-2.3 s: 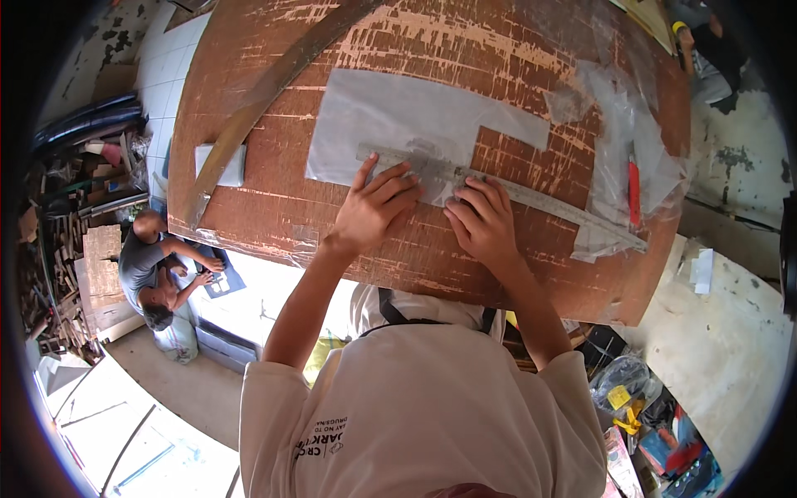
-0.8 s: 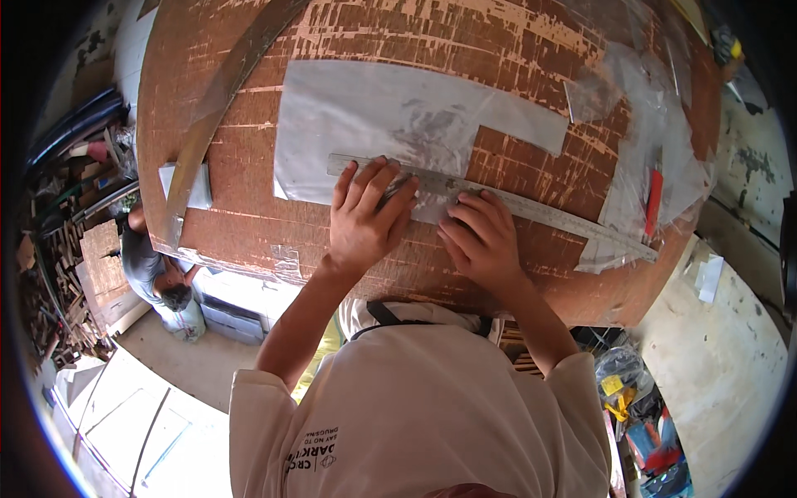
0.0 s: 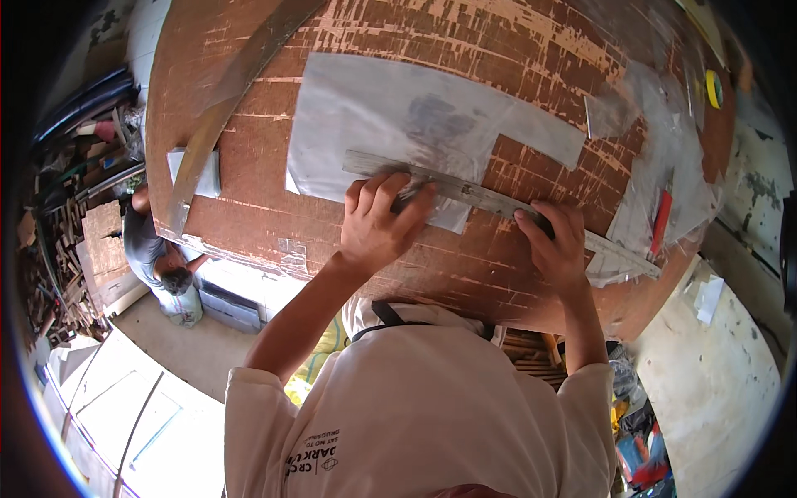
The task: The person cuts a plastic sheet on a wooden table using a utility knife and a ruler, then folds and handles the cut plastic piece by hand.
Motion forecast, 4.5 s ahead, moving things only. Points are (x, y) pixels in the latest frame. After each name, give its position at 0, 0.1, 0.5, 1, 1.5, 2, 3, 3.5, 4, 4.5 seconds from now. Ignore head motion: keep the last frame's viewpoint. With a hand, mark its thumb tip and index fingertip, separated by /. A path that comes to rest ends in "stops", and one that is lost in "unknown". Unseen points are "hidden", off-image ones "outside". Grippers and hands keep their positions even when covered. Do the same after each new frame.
steel ruler: (511, 208) (511, 207) (512, 206) (512, 205) (508, 205) (514, 203) (524, 203) (528, 204) (531, 205) (498, 197)
red utility knife: (663, 215) (663, 215) (663, 215) (663, 215) (663, 215) (663, 215) (663, 215) (663, 215) (664, 197) (551, 207)
left hand: (423, 209)/(432, 187) (422, 209)/(431, 187) (423, 209)/(430, 186) (422, 209)/(429, 187) (422, 212)/(431, 190) (423, 208)/(431, 187) (458, 193)/(433, 183) (465, 190)/(433, 185) (471, 186)/(438, 179) (465, 194)/(433, 181)
right hand: (533, 226)/(519, 212) (534, 224)/(520, 212) (532, 222)/(519, 212) (529, 223)/(518, 210) (532, 223)/(521, 212) (531, 223)/(521, 208) (529, 213)/(520, 205) (527, 216)/(520, 208) (658, 201)/(670, 185) (557, 192)/(547, 151)

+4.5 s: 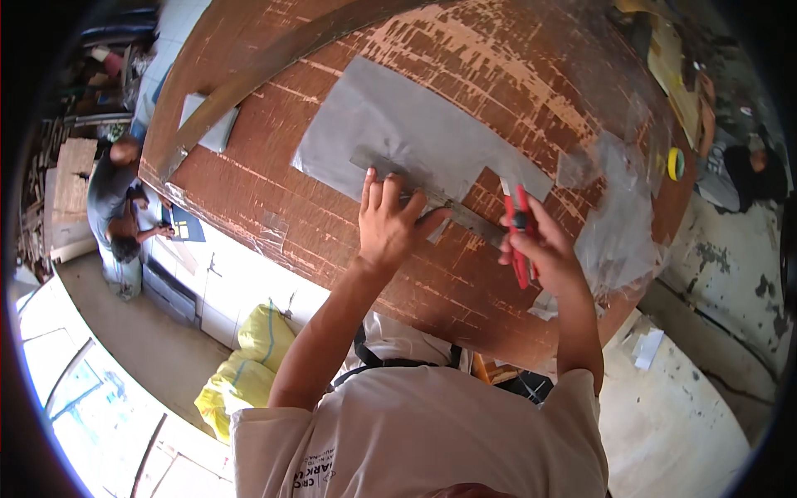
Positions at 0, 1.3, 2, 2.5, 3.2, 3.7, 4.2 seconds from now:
steel ruler: (471, 220) (446, 208) (439, 203) (451, 214) (458, 217) (459, 216) (445, 206)
red utility knife: (517, 233) (423, 180) (435, 189) (458, 205) (490, 226) (495, 209) (425, 176)
right hand: (523, 221)/(519, 189) (461, 218)/(429, 176) (473, 226)/(440, 187) (495, 240)/(465, 203) (525, 260)/(497, 224) (536, 240)/(499, 201) (471, 211)/(432, 169)

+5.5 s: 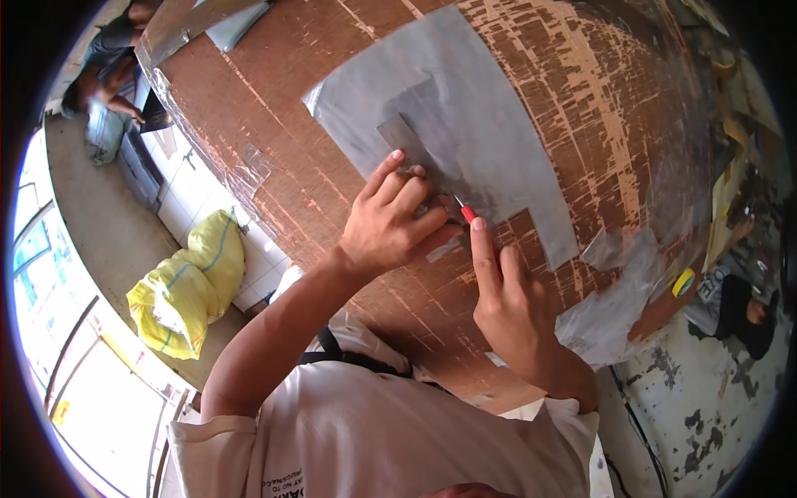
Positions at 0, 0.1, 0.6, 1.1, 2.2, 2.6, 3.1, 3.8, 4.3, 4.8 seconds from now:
steel ruler: (458, 219) (457, 220) (468, 238) (468, 240) (454, 212) (457, 215) (461, 220) (465, 223) (468, 225) (473, 232)
red utility knife: (470, 215) (470, 217) (497, 259) (523, 279) (450, 186) (454, 191) (458, 193) (460, 202) (472, 219) (485, 238)
right hand: (493, 270)/(478, 218) (495, 274)/(480, 222) (518, 309)/(503, 261) (537, 315)/(530, 269) (476, 245)/(464, 188) (480, 248)/(466, 192) (487, 246)/(470, 192) (498, 258)/(475, 203) (508, 274)/(487, 223) (516, 288)/(495, 241)

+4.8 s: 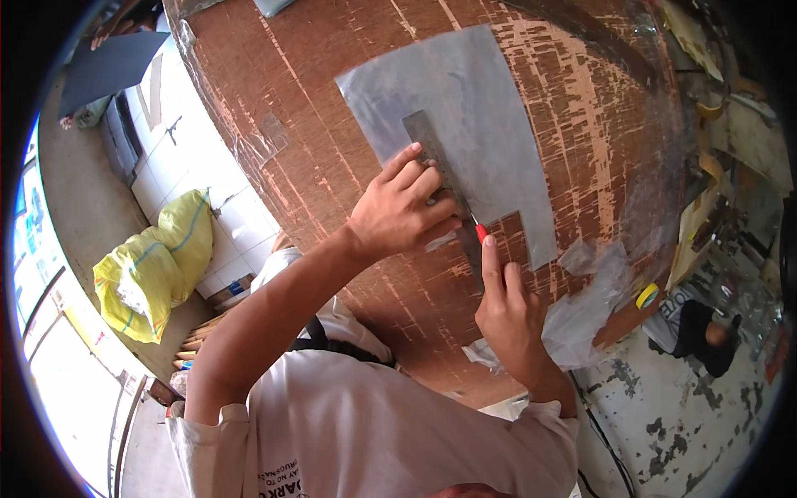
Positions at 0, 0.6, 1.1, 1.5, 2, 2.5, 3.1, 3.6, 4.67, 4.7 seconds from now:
steel ruler: (466, 229) (468, 239) (472, 257) (484, 269) (483, 275) (545, 259) (550, 247) (552, 263) stops
red utility knife: (482, 233) (488, 256) (536, 306) (567, 286) (566, 305) stops
left hand: (452, 224)/(440, 207) (448, 222)/(439, 204) (444, 216)/(438, 194) (447, 203)/(439, 182) (437, 180)/(442, 169) (393, 56)/(410, 49) (459, 120)/(471, 126) (447, 143)/(467, 141) (433, 157)/(463, 149) (433, 158)/(464, 150)
right hand: (500, 284)/(488, 238) (501, 302)/(496, 261) (534, 322)/(553, 294) (553, 292)/(579, 285) (480, 291)/(496, 273) (528, 312)/(543, 291) (534, 276)/(554, 261) (457, 255)/(458, 243) (432, 225)/(440, 245) (432, 225)/(440, 244)

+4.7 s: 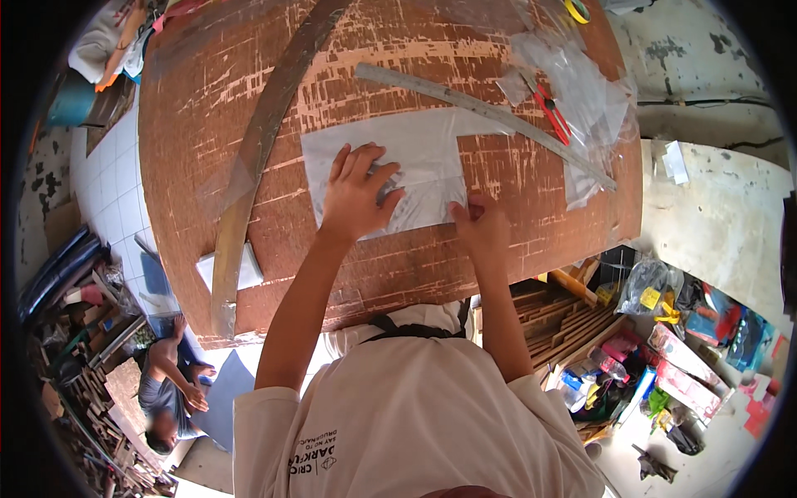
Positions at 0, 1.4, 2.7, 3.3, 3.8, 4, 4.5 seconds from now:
small rectangular translucent plastic piece: (436, 203) (406, 215) (456, 211) (415, 234) (356, 285) (371, 298) (349, 326)
left hand: (397, 192)/(395, 170) (376, 185)/(397, 171) (379, 181)/(397, 167) (384, 226)/(389, 220) (341, 285)/(296, 248) (353, 288)/(315, 261) (326, 321)/(301, 307)
right hand: (449, 205)/(469, 201) (400, 230)/(414, 199) (475, 208)/(466, 199) (434, 225)/(424, 220) (375, 282)/(372, 252) (395, 317)/(392, 260) (365, 280)/(351, 262)

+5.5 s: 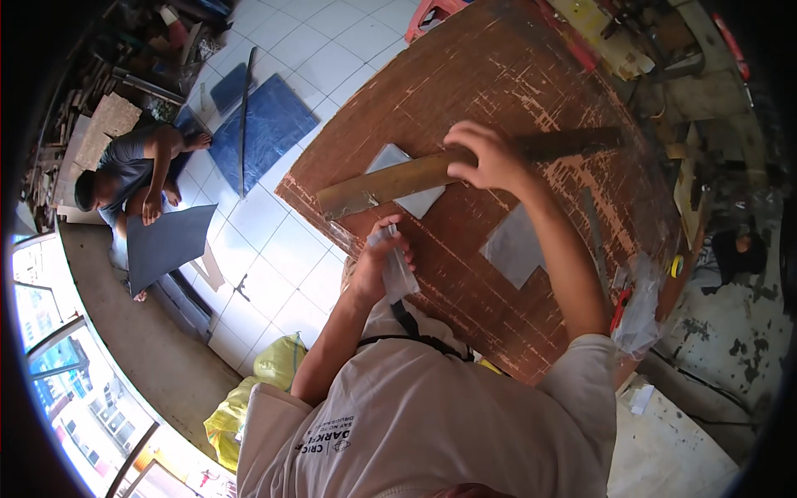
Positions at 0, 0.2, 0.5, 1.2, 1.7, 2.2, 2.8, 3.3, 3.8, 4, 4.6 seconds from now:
small rectangular translucent plastic piece: (395, 265) (395, 263) (393, 259) (438, 258) (524, 326) (539, 342) (554, 334) (562, 335) (556, 333) (558, 335) (581, 340)
left hand: (398, 236)/(398, 217) (398, 236)/(399, 217) (386, 233)/(391, 210) (403, 212)/(441, 204) (527, 313)/(548, 281) (543, 350)/(564, 311) (560, 331)/(574, 298) (571, 337)/(586, 300) (556, 314)/(554, 316) (555, 316)/(555, 316) (575, 370)/(592, 291)
right hand: (458, 171)/(450, 141) (469, 138)/(483, 105) (465, 139)/(474, 110) (534, 243)/(527, 243) (528, 331)/(527, 330) (537, 348)/(542, 346) (548, 358)/(542, 340) (557, 349)/(546, 340) (565, 346)/(555, 342) (570, 344)/(558, 344) (586, 346)/(576, 346)

